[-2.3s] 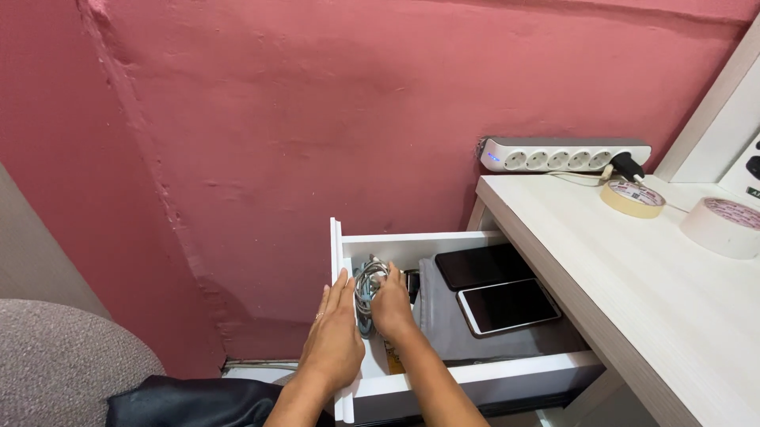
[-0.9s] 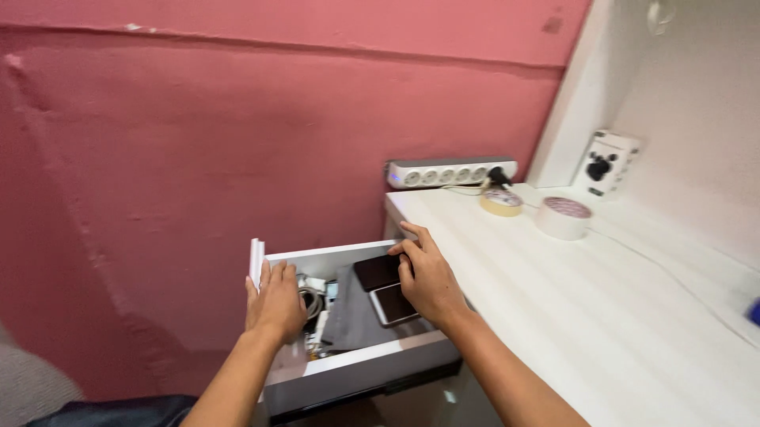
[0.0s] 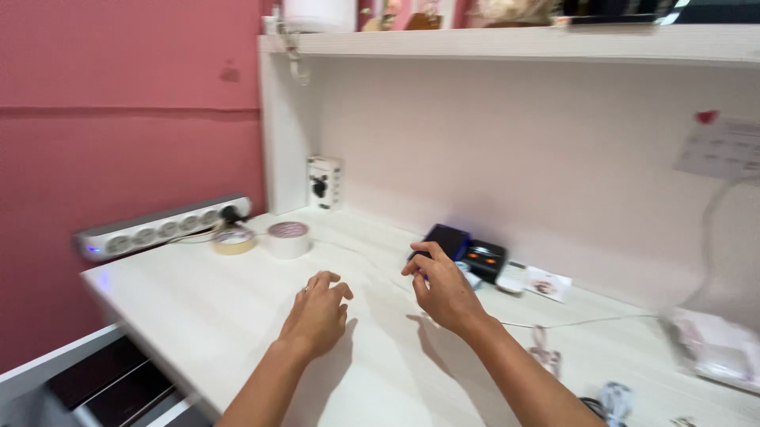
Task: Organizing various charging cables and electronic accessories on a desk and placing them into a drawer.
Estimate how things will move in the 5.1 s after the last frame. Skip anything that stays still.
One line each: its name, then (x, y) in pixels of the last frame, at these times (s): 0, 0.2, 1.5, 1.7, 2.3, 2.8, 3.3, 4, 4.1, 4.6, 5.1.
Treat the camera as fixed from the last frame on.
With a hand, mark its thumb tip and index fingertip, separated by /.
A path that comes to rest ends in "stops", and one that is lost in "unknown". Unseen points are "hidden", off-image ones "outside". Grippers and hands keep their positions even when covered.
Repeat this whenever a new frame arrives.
bundled pale pink cable: (545, 353) (545, 353) (487, 337) (435, 311) (270, 288) outside outside outside outside outside outside
left hand: (342, 310)/(347, 299) (387, 316)/(388, 309) (467, 313)/(448, 327) (453, 328)/(448, 336) (296, 295)/(289, 322) (2, 374)/outside outside outside outside outside (115, 378)/(106, 330)
right hand: (418, 274)/(410, 278) (471, 279)/(461, 283) (471, 313)/(468, 310) (427, 295)/(422, 279) (285, 279)/(286, 271) (153, 301)/(149, 299) (13, 426)/(17, 416) outside outside outside (165, 340)/(151, 298)

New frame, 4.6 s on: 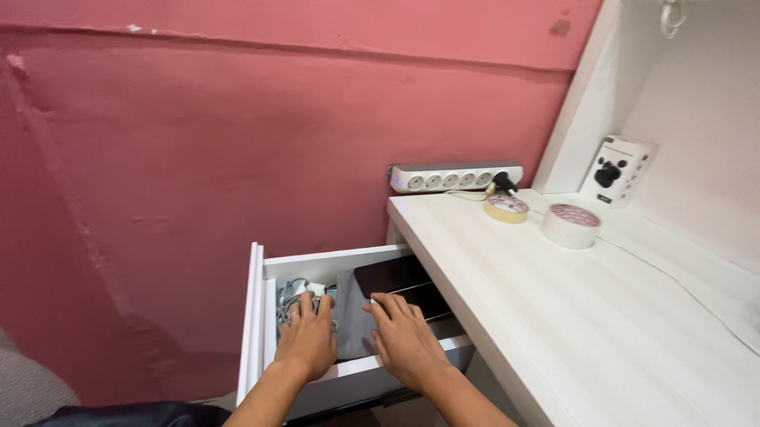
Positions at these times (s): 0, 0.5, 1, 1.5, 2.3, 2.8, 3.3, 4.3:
bundled light blue cable: hidden hidden hidden hidden outside outside outside (239, 270)
left hand: (327, 336)/(328, 306) (447, 307)/(446, 264) (632, 366)/(641, 312) outside outside outside outside (251, 289)/(238, 266)
right hand: (373, 333)/(369, 309) (510, 298)/(509, 255) (759, 361)/outside outside outside outside outside (331, 268)/(326, 272)

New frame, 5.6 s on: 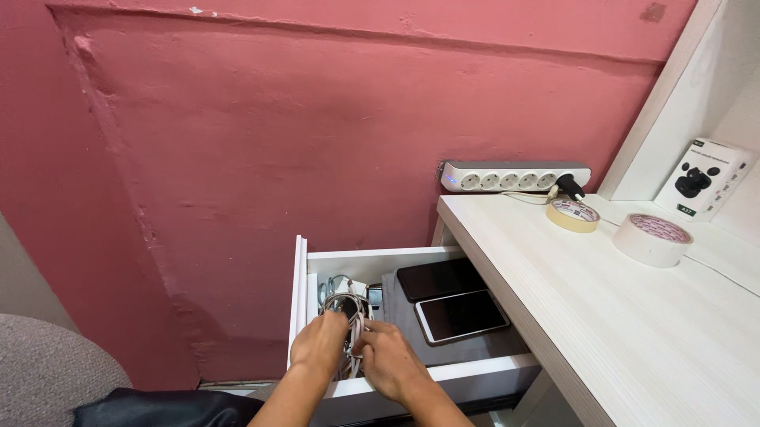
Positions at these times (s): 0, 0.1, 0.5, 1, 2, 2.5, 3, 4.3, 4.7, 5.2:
bundled pale pink cable: (355, 344) (357, 344) (361, 348) (334, 322) stops
short coiled black USB cable: hidden hidden hidden hidden hidden hidden outside outside (648, 315) (387, 247)
left hand: (327, 341)/(335, 333) (331, 348)/(338, 342) (334, 350)/(335, 352) (349, 290)/(345, 303) outside outside outside outside (589, 280)/(584, 275) (375, 263)/(382, 261)
right hand: (370, 346)/(359, 358) (371, 346)/(358, 355) (381, 346)/(367, 347) (420, 333)/(395, 324) outside outside outside outside (609, 314)/(590, 314) (393, 255)/(393, 256)

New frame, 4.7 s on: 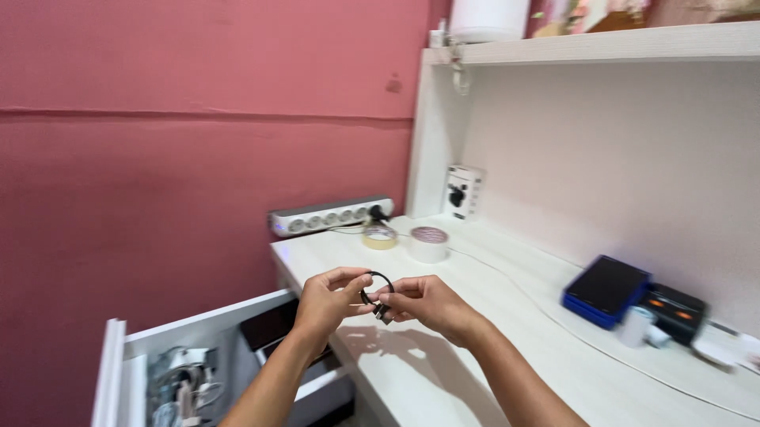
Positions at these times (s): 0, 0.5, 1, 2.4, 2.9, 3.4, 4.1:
short coiled black USB cable: (378, 293) (204, 299) (121, 341) (170, 327) (173, 324) (156, 341) (114, 382)
left hand: (367, 279)/(370, 276) (202, 317)/(214, 312) (127, 359)/(130, 355) (161, 342)/(167, 337) (174, 343)/(177, 337) (196, 335)/(206, 307) (381, 329)/(386, 298)
right hand: (380, 300)/(376, 304) (220, 304)/(224, 305) (215, 363)/(214, 355) (232, 331)/(224, 331) (240, 322)/(229, 325) (251, 321)/(234, 334) (433, 280)/(417, 287)

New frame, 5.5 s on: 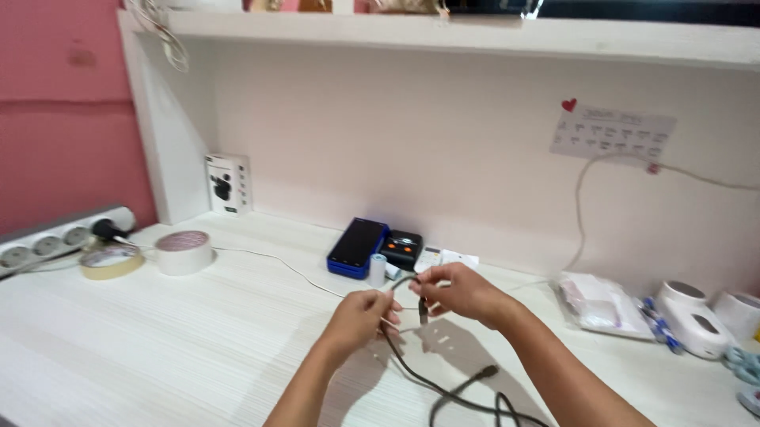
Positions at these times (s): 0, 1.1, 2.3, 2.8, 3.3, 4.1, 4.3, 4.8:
long dark charging cable: (416, 368) (263, 298) (283, 270) (212, 293) (242, 270) (201, 249) (174, 238) (201, 254)
left hand: (391, 293)/(399, 312) (218, 201)/(246, 205) (242, 217)/(266, 232) (185, 201)/(209, 209) (205, 216)/(209, 232) (201, 215)/(243, 220) (160, 218)/(183, 222) (197, 214)/(196, 243)
right hand: (412, 294)/(419, 306) (239, 245)/(229, 270) (292, 199)/(257, 211) (200, 224)/(202, 218) (244, 255)/(267, 276) (222, 221)/(225, 262) (211, 243)/(223, 286) (247, 266)/(264, 286)

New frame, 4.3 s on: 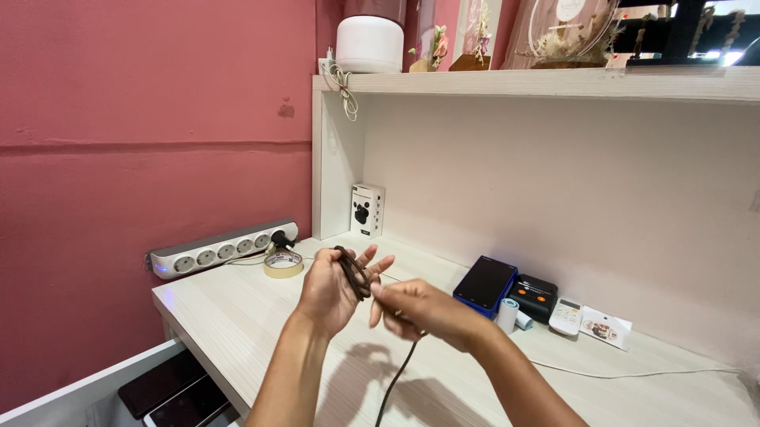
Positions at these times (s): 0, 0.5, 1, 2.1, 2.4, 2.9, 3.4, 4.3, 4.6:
long dark charging cable: (356, 276) (380, 296) (362, 278) (492, 279) (652, 306) outside hidden hidden hidden
left hand: (335, 251)/(352, 257) (369, 255)/(367, 281) (354, 245)/(390, 267) (476, 261)/(505, 290) (613, 295)/(679, 311) outside unknown
right hand: (375, 281)/(379, 321) (396, 305)/(409, 328) (375, 270)/(373, 290) (497, 265)/(494, 260) (665, 306)/(657, 300) outside unknown

